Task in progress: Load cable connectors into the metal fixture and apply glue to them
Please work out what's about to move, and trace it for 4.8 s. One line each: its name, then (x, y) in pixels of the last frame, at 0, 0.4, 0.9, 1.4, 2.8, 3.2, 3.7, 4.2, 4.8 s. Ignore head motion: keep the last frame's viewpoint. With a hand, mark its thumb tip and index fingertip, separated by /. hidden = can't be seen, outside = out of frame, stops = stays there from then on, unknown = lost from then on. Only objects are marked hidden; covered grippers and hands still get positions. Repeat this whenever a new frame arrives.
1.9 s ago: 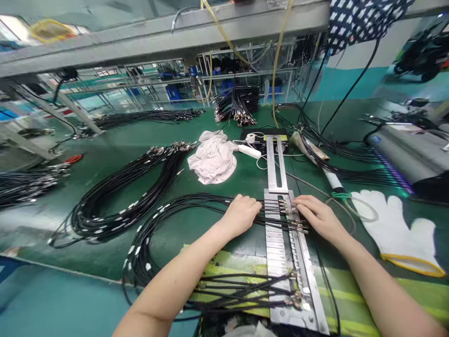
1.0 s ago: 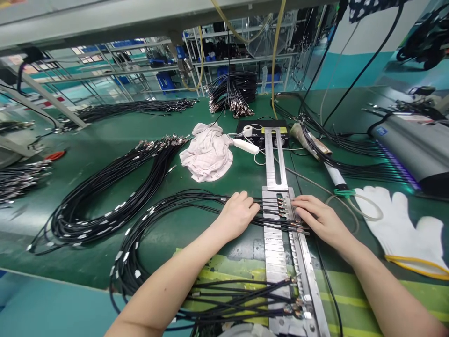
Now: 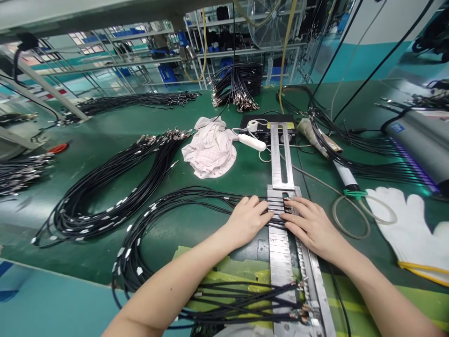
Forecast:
left hand: (262, 216)/(271, 213) (262, 219)/(271, 212) (264, 223)/(261, 221) (262, 231)/(258, 233) (241, 212)/(249, 219) (252, 217)/(266, 215) (265, 224)/(269, 219) (263, 221)/(265, 220) (267, 229)/(267, 230)
right hand: (287, 224)/(280, 217) (287, 220)/(282, 218) (304, 212)/(293, 203) (308, 213)/(298, 208) (307, 217)/(297, 211) (285, 229)/(276, 220) (282, 226)/(280, 220) (284, 228)/(280, 220) (303, 217)/(293, 207)

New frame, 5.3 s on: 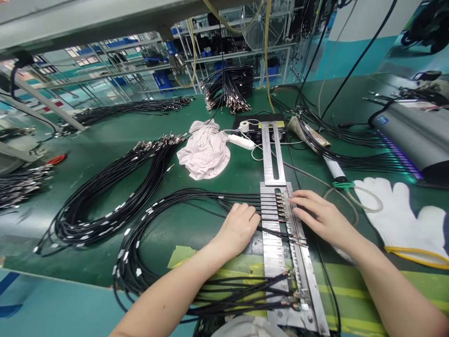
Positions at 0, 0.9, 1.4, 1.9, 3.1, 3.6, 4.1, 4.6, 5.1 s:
left hand: (254, 217)/(253, 225) (256, 216)/(256, 225) (257, 223)/(263, 217) (257, 228)/(268, 219) (252, 220)/(251, 224) (246, 217)/(246, 225) (247, 218)/(247, 226) (250, 221)/(260, 217) (254, 228)/(264, 223)
right hand: (297, 209)/(287, 202) (290, 215)/(280, 209) (275, 226)/(274, 221) (276, 231)/(271, 221) (297, 213)/(288, 209) (296, 214)/(287, 212) (296, 217)/(286, 213) (293, 222)/(277, 219) (296, 230)/(277, 224)

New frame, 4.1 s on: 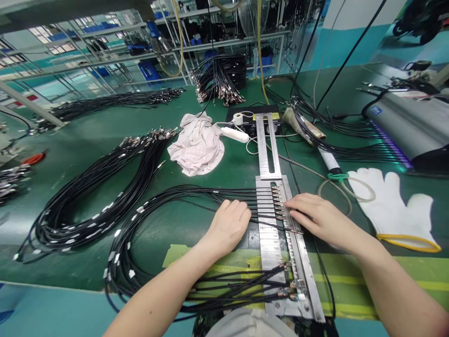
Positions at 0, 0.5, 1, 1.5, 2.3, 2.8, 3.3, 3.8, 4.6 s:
looped bunch of black cables with metal connectors: (143, 206) (143, 206) (143, 205) (140, 206) (144, 206) (143, 206) (143, 206) (140, 207) (133, 212)
left hand: (242, 213)/(243, 221) (246, 216)/(256, 211) (250, 223)/(260, 217) (259, 224)/(255, 228) (244, 215)/(241, 223) (245, 218)/(243, 225) (244, 219)/(246, 227) (253, 226)/(262, 222) (254, 229)/(262, 221)
right hand: (291, 210)/(282, 207) (289, 215)/(273, 213) (291, 222)/(273, 217) (295, 207)/(280, 201) (294, 208)/(282, 204) (293, 210)/(282, 207) (292, 211)/(281, 210) (292, 221)/(269, 223) (291, 225)/(274, 214)

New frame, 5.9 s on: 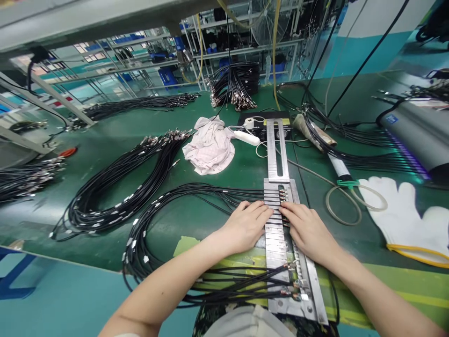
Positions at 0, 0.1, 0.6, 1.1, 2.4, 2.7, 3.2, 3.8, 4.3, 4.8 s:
left hand: (265, 227)/(275, 210) (266, 233)/(274, 214) (246, 274)/(249, 276) (251, 246)/(250, 256) (260, 224)/(257, 229) (259, 220)/(256, 229) (260, 220)/(256, 229) (258, 226)/(259, 228) (259, 235)/(265, 229) (247, 256)/(246, 262)
right hand: (291, 219)/(277, 208) (299, 216)/(288, 200) (307, 216)/(292, 203) (309, 214)/(295, 202) (304, 215)/(291, 208) (305, 217)/(291, 208) (303, 219)/(290, 211) (301, 231)/(279, 228) (295, 235)/(280, 229) (305, 221)/(288, 214)

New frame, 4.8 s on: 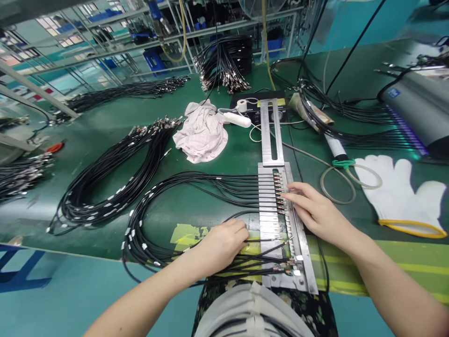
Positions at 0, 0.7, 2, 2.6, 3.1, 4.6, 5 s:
looped bunch of black cables with metal connectors: (152, 192) (160, 188) (159, 187) (155, 186) (150, 192) stops
left hand: (242, 239)/(241, 244) (246, 214)/(249, 223) (246, 218)/(252, 222) (254, 225)/(259, 219) (251, 250)/(247, 254) (243, 221)/(243, 226) (244, 224)/(261, 220)
right hand: (299, 202)/(281, 196) (299, 201)/(285, 195) (292, 216)/(275, 216) (286, 219)/(273, 218) (294, 206)/(278, 201) (296, 210)/(280, 211) (298, 220)/(274, 222)

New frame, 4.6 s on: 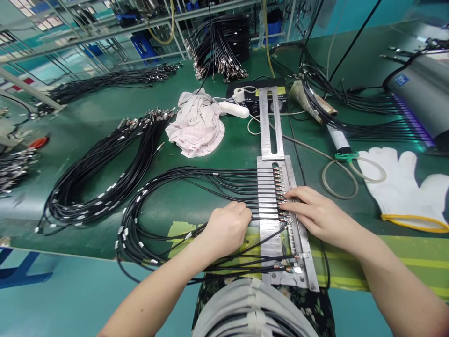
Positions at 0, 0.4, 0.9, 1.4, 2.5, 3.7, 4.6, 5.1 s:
looped bunch of black cables with metal connectors: (145, 189) (142, 189) (140, 191) (138, 195) (145, 187) (140, 194) (149, 191) (149, 190)
left hand: (242, 219)/(243, 224) (243, 222)/(261, 217) (256, 235)/(255, 232) (247, 229)/(245, 236) (248, 226)/(256, 223) (250, 246)/(247, 251) (251, 229)/(252, 235) (248, 231)/(253, 238)
right hand: (297, 208)/(281, 209) (299, 217)/(274, 219) (300, 219)/(276, 218) (309, 207)/(289, 208) (285, 240)/(273, 228) (297, 219)/(285, 212) (301, 221)/(288, 214) (297, 226)/(281, 221)

